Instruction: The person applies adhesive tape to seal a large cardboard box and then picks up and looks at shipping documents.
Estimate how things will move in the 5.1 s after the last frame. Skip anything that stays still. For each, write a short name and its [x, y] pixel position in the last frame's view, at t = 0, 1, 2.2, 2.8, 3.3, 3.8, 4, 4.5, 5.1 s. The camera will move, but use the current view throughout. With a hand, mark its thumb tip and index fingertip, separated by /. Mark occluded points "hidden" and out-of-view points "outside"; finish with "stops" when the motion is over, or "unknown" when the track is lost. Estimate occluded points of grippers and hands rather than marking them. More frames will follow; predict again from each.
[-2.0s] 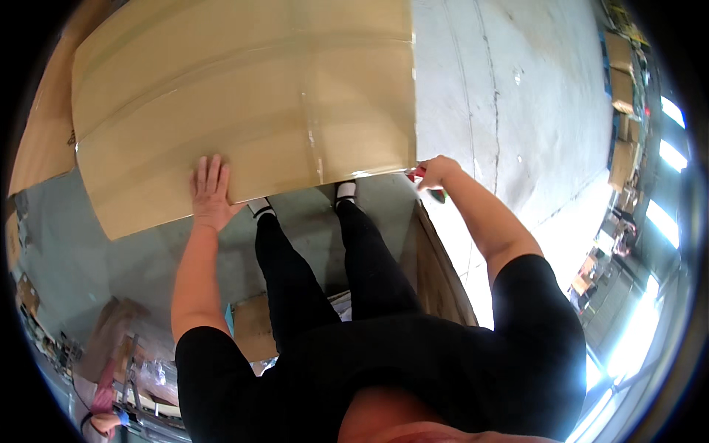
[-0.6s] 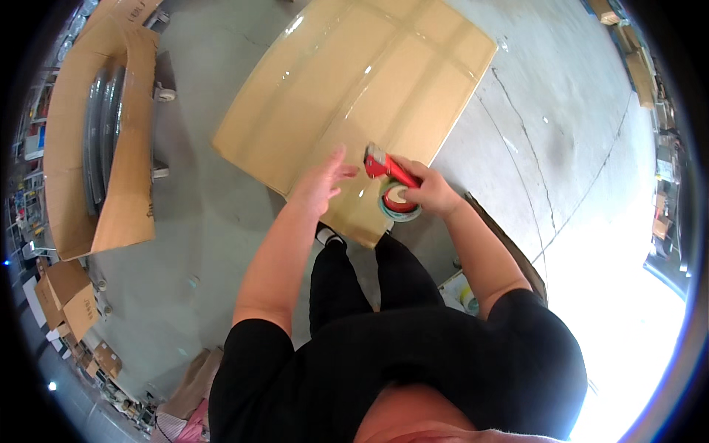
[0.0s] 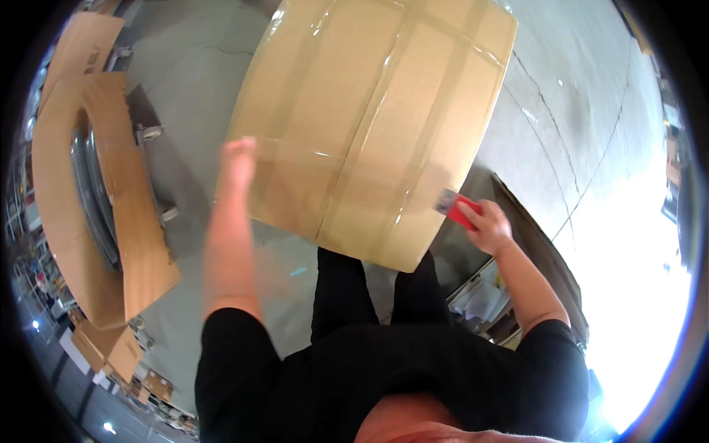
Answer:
large taped cardboard box: [366, 127] [366, 127] [366, 127] [366, 127] [361, 154] [370, 113] stops
red tape dispenser: [459, 209] [367, 236] [372, 269] [441, 286] [404, 279] [422, 296] [420, 295] [383, 278] [350, 282]
nearly empty tape roll: hidden [376, 265] hidden hidden [411, 292] [432, 306] [430, 305] [394, 288] [363, 297]
left hand: [251, 140]/[253, 147] [327, 212]/[341, 217] [206, 184]/[200, 183] [218, 185]/[217, 185] [246, 208]/[228, 177] [255, 212]/[244, 206] [321, 232]/[322, 231] [265, 225]/[263, 221] [228, 230]/[232, 229]
right hand: [470, 230]/[461, 205] [381, 262]/[373, 222] [384, 290]/[374, 266] [449, 302]/[442, 283] [403, 267]/[405, 270] [419, 288]/[423, 294] [415, 288]/[419, 293] [377, 276]/[382, 275] [346, 286]/[349, 275]

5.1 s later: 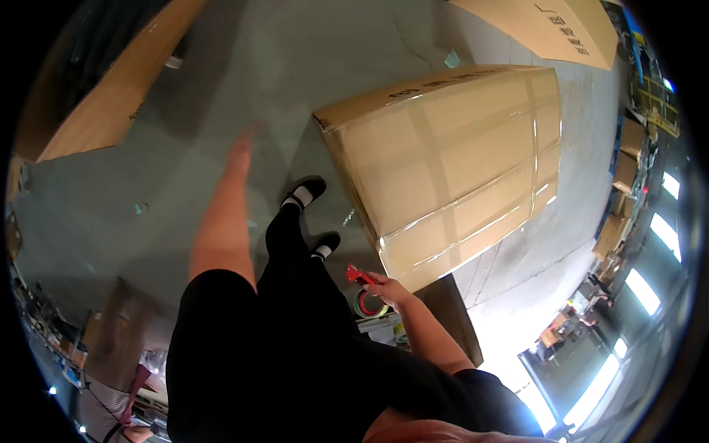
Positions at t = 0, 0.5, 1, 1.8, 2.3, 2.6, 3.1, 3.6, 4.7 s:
large taped cardboard box: [449, 166] [449, 166] [449, 166] [449, 166] [449, 166] [449, 166] [449, 166] [449, 166] [459, 194]
red tape dispenser: [364, 284] [398, 306] [400, 319] [337, 318] [362, 251] [406, 276] [354, 223] [359, 123] [395, 204]
nearly empty tape roll: [372, 302] [392, 324] [378, 338] [326, 320] [356, 247] [401, 266] [344, 215] [372, 114] [406, 188]
left hand: [244, 139]/[240, 139] [344, 277]/[333, 272] [425, 300]/[396, 295] [408, 292]/[409, 283] [430, 265]/[444, 271] [393, 243]/[416, 253] [424, 249]/[439, 260] [458, 224]/[465, 230] [529, 98]/[517, 80]
right hand: [365, 287]/[360, 276] [403, 320]/[395, 306] [387, 334]/[413, 311] [330, 322]/[338, 320] [356, 255]/[360, 248] [406, 275]/[409, 272] [340, 221]/[353, 224] [364, 106]/[347, 130] [400, 190]/[387, 205]

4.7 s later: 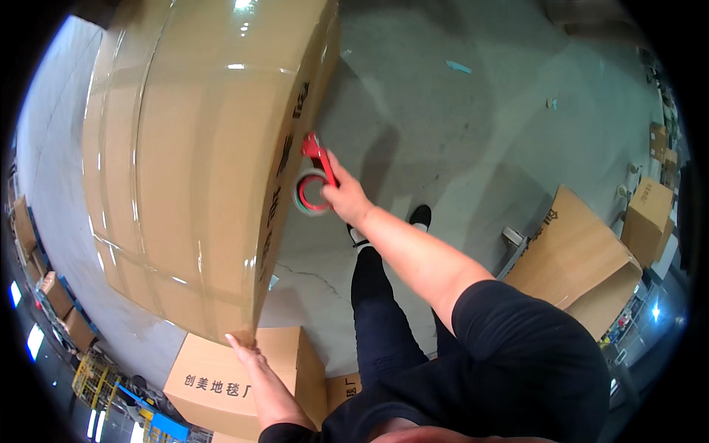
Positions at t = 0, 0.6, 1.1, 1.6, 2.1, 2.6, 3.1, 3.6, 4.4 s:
large taped cardboard box: [199, 161] [348, 117] [483, 112] [317, 83] [402, 165] [314, 146] [264, 120] stops
red tape dispenser: [319, 162] [478, 224] [497, 196] [499, 192] [416, 305] [358, 299] [305, 290] [120, 200] [202, 282]
nearly empty tape roll: [315, 193] [473, 249] [483, 212] [479, 195] [391, 313] [341, 297] [294, 279] [242, 281] [185, 281]
green and white paper-backed tape strip: hidden hidden hidden hidden hidden hidden hidden [206, 182] [274, 212]
left hand: [225, 337]/[239, 332] [407, 256]/[414, 261] [470, 206]/[490, 166] [276, 229]/[276, 233] [436, 283]/[420, 293] [310, 288]/[356, 282] [320, 260]/[366, 272] [340, 266]/[382, 273] [258, 245]/[263, 215]
right hand: [324, 191]/[326, 153] [483, 250]/[484, 215] [491, 219]/[500, 194] [485, 208]/[496, 191] [395, 322]/[419, 303] [422, 311]/[421, 308] [291, 289]/[310, 281] [113, 214]/[128, 201] [186, 288]/[207, 282]

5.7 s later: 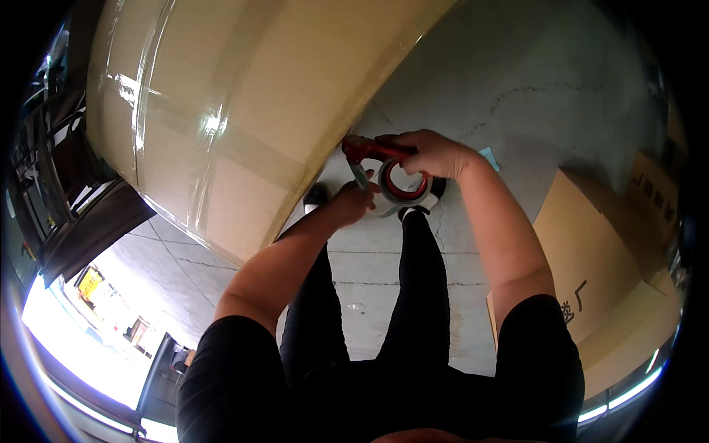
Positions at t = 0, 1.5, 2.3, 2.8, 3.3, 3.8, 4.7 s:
red tape dispenser: [379, 153] [399, 245] [89, 303] [36, 156] hidden hidden hidden
nearly empty tape roll: [404, 181] [418, 270] [120, 326] [30, 217] hidden hidden hidden
green and white paper-backed tape strip: [360, 177] [315, 275] [106, 276] [32, 147] [71, 64] hidden hidden
left hand: [369, 194]/[376, 190] [290, 295]/[296, 282] [109, 321]/[111, 295] [30, 220]/[27, 199] unknown
right hand: [410, 167]/[380, 143] [416, 265]/[400, 223] [104, 333]/[83, 284] [30, 170]/[38, 131] unknown

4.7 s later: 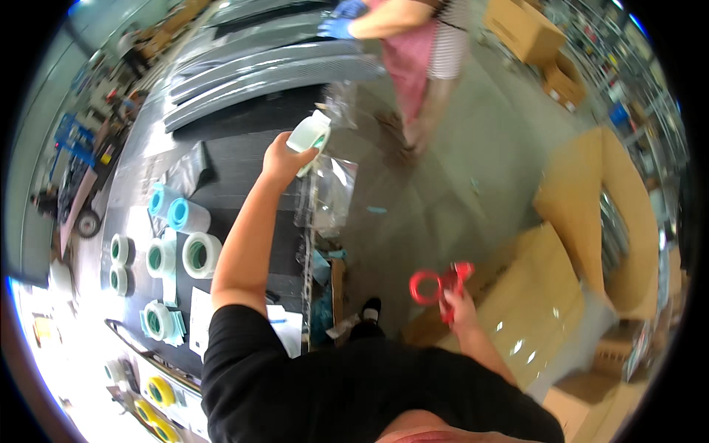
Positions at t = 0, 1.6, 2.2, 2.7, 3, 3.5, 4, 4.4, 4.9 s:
red tape dispenser: [443, 286] [527, 425] outside outside outside outside [500, 429] [475, 430] [460, 423]
full clear tape roll: [309, 134] outside outside outside outside outside [495, 436] [468, 437] [451, 430]
left hand: [316, 155]/[300, 140] [523, 433]/[530, 432] [551, 426]/[547, 420] outside outside [498, 435]/[492, 435] [501, 409]/[499, 404] [517, 375]/[517, 370] [493, 409]/[500, 404]
right hand: [449, 295]/[448, 288] [510, 441]/[510, 431] outside outside outside outside/[495, 442] [496, 438]/[499, 426] [469, 439]/[475, 427] [453, 433]/[459, 420]

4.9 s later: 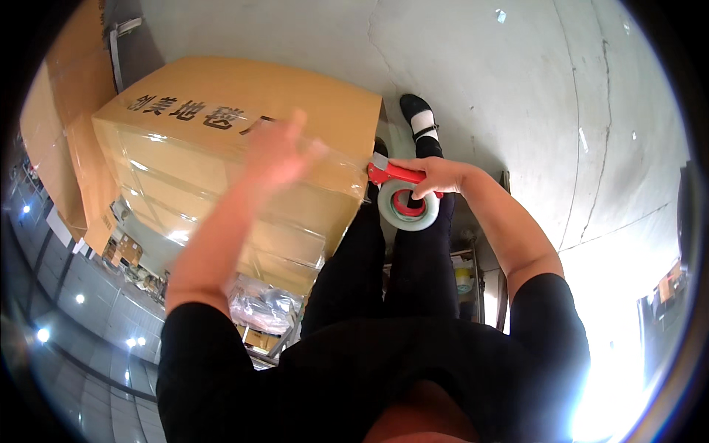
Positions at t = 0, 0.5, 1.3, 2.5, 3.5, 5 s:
large taped cardboard box: [238, 166] [238, 166] [238, 166] [263, 144] [283, 178] [283, 178]
red tape dispenser: [394, 175] [402, 217] [367, 242] [439, 249] [367, 283] [317, 245]
full clear tape roll: [409, 203] [410, 240] [384, 247] [421, 272] [361, 293] [311, 252]
left hand: [311, 151]/[296, 117] [359, 194]/[368, 179] [353, 211]/[356, 188] [241, 75]/[260, 34] [364, 253]/[354, 250] [327, 216]/[342, 195]
right hand: [417, 198]/[392, 163] [417, 239]/[400, 200] [374, 243]/[373, 238] [437, 277]/[432, 252] [362, 296]/[377, 277] [310, 257]/[327, 237]

